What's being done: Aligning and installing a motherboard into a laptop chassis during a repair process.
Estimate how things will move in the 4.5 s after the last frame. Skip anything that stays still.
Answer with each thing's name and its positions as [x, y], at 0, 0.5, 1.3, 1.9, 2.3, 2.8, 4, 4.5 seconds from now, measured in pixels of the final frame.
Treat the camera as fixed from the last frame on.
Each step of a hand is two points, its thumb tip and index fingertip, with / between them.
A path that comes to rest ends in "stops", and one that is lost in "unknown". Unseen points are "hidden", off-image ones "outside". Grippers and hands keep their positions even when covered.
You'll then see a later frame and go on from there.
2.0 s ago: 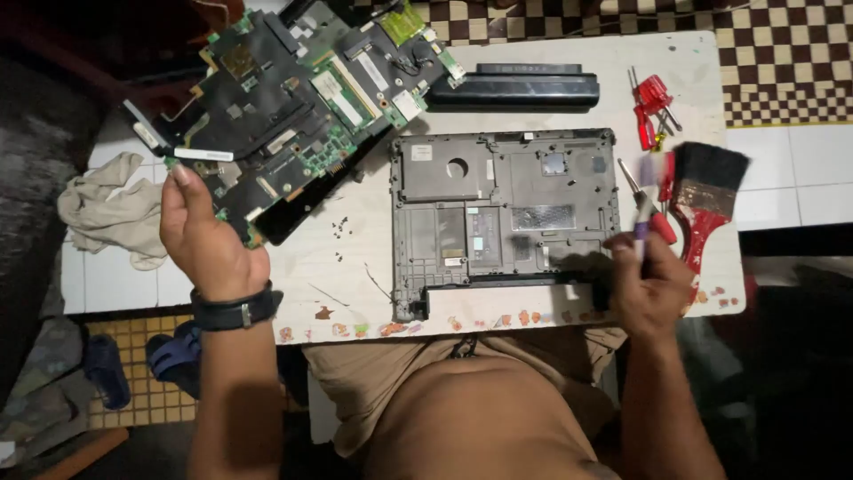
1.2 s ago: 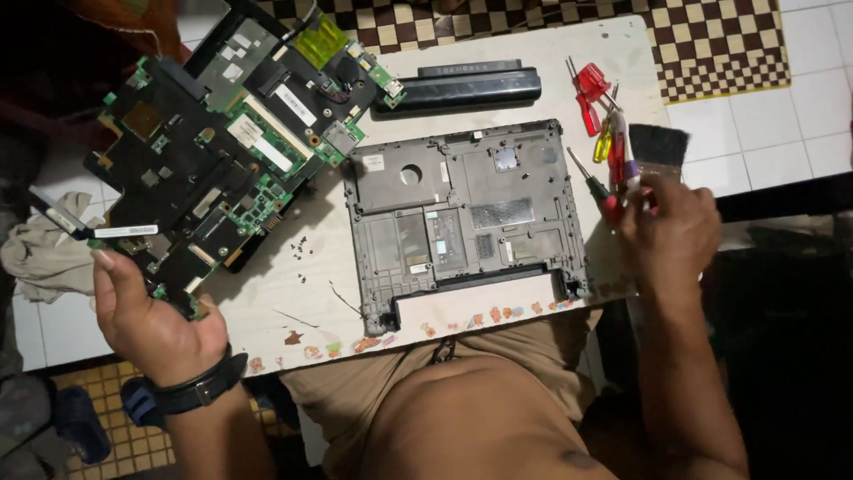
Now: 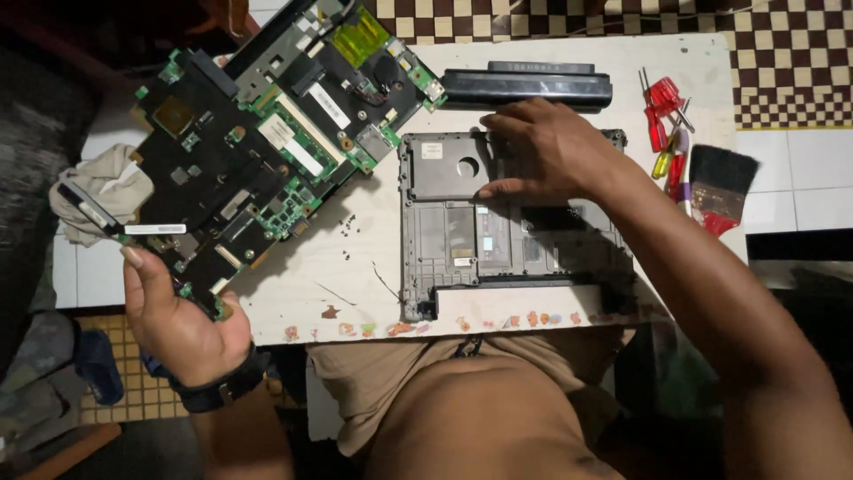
black and green laptop motherboard: [253, 157] [254, 158] [255, 169] [173, 143] [228, 136] [281, 144] [330, 161] [381, 167]
gray laptop bottom chassis: [514, 220] [515, 218] [543, 167] [666, 182] [710, 184] [556, 243] [545, 234] [529, 220]
left hand: [132, 257]/[130, 236] [140, 252]/[145, 236] [143, 269]/[145, 245] [94, 279]/[103, 229] [131, 259]/[123, 224] [168, 249]/[166, 203] [196, 249]/[184, 237] [239, 232]/[236, 208]
right hand: [485, 196]/[485, 117] [467, 130]/[489, 140] [529, 107]/[512, 71] [831, 139]/[850, 98] [844, 225]/[843, 186] [630, 286]/[644, 255] [599, 288]/[622, 344] [592, 321]/[578, 306]

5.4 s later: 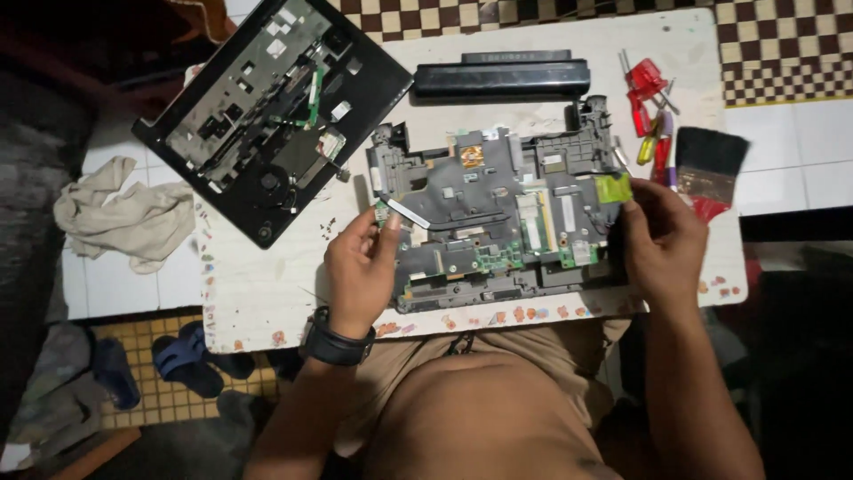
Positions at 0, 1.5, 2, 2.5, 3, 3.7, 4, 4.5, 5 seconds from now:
black and green laptop motherboard: [496, 211] [495, 217] [496, 221] [500, 221] [500, 220] [504, 215] [502, 209] [498, 193] [501, 200]
left hand: [396, 221]/[374, 205] [401, 237]/[377, 216] [401, 237]/[378, 215] [397, 238]/[377, 212] [404, 239]/[382, 215] [407, 234]/[385, 211] [407, 229]/[384, 205] [403, 214]/[382, 193] [404, 219]/[383, 198]
right hand: [631, 202]/[631, 183] [610, 218]/[622, 195] [612, 224]/[623, 202] [618, 223]/[629, 201] [619, 223]/[629, 202] [624, 217]/[632, 193] [623, 212]/[632, 187] [611, 196]/[627, 174] [613, 205]/[629, 184]

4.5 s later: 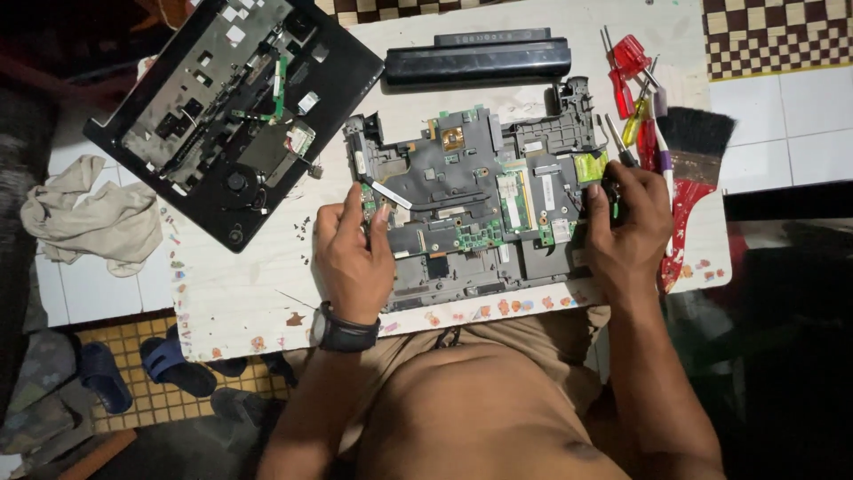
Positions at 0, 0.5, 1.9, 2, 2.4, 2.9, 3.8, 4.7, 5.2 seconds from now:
black and green laptop motherboard: [478, 185] [482, 192] [484, 215] [485, 216] [489, 215] [479, 214] [477, 198] [483, 217] [481, 216]
left hand: [381, 212]/[357, 190] [382, 217]/[359, 196] [406, 277]/[371, 246] [419, 283]/[372, 244] [422, 283]/[374, 244] [410, 285]/[366, 249] [395, 269]/[362, 235] [404, 281]/[367, 255] [407, 280]/[364, 251]
right hand: [595, 184]/[611, 160] [597, 193]/[613, 171] [614, 214]/[620, 195] [616, 214]/[621, 196] [617, 214]/[624, 194] [611, 216]/[615, 195] [603, 200]/[610, 182] [607, 213]/[610, 202] [607, 214]/[610, 201]

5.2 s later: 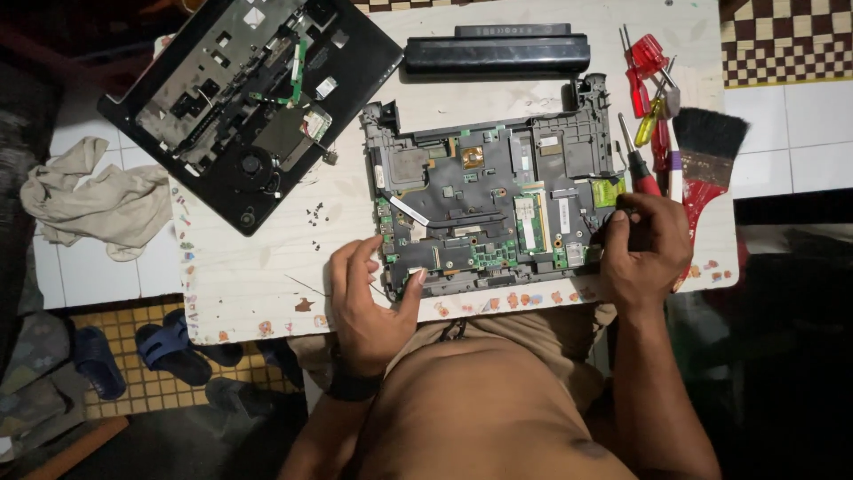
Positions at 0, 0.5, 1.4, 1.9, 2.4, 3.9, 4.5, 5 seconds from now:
black and green laptop motherboard: [496, 207] [495, 206] [491, 187] [473, 207] [480, 213] [516, 197] [534, 198] [512, 185]
left hand: [420, 267]/[379, 236] [452, 282]/[407, 219] [433, 260]/[369, 209] [415, 272]/[359, 227] [418, 273]/[370, 231] [417, 291]/[424, 287] [444, 323]/[443, 278] [343, 269]/[350, 221]
right hand: [620, 209]/[624, 196] [615, 210]/[621, 196] [628, 201]/[629, 182] [601, 209]/[603, 190] [609, 221]/[610, 201] [557, 274]/[565, 242] [558, 264]/[574, 241] [586, 193]/[569, 175]

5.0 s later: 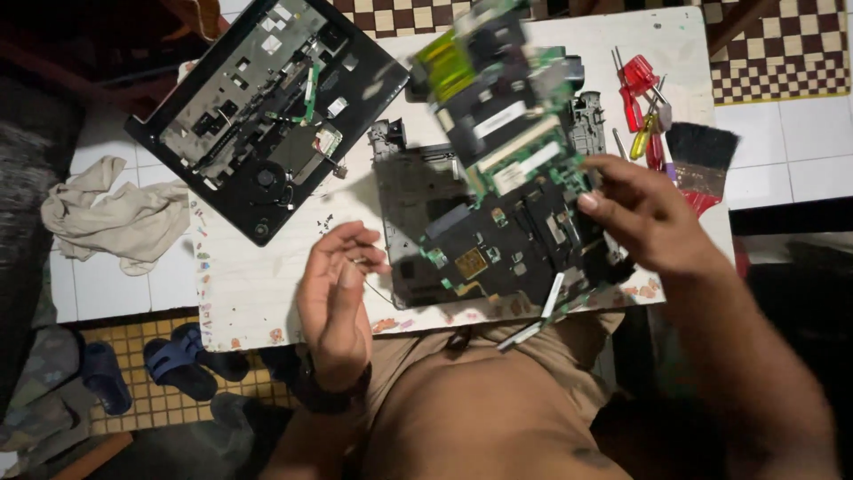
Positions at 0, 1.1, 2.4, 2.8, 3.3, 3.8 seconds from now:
black and green laptop motherboard: [513, 193] [485, 229] [494, 213] stops
left hand: [355, 271]/[361, 228] [364, 215]/[372, 206] [385, 215]/[364, 197] stops
right hand: [583, 200]/[568, 184] [557, 113]/[549, 74] [598, 183]/[608, 157] stops

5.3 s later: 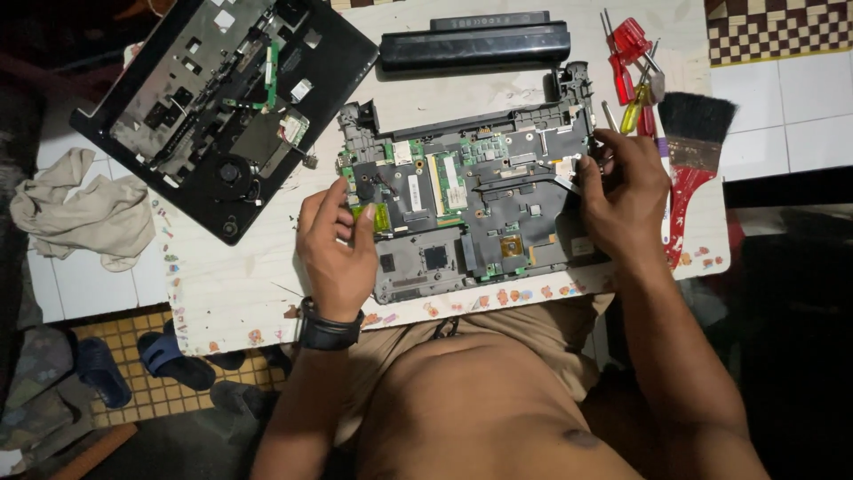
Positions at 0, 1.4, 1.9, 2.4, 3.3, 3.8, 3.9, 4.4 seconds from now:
black and green laptop motherboard: [475, 195] [470, 198] [481, 196] [543, 222] [468, 191] [517, 200] [515, 199] [485, 200]
left hand: [366, 209]/[342, 181] [350, 220]/[322, 189] [348, 260]/[291, 210] [379, 342]/[391, 188] [425, 238]/[420, 257] [351, 290]/[367, 249] [351, 272]/[368, 244] [399, 272]/[370, 245]
right hand: [587, 161]/[597, 133] [589, 162]/[602, 133] [645, 104]/[649, 77] [590, 6]/outside [658, 210]/[636, 184] [660, 181]/[643, 184] [656, 172]/[648, 192] [615, 155]/[617, 155]

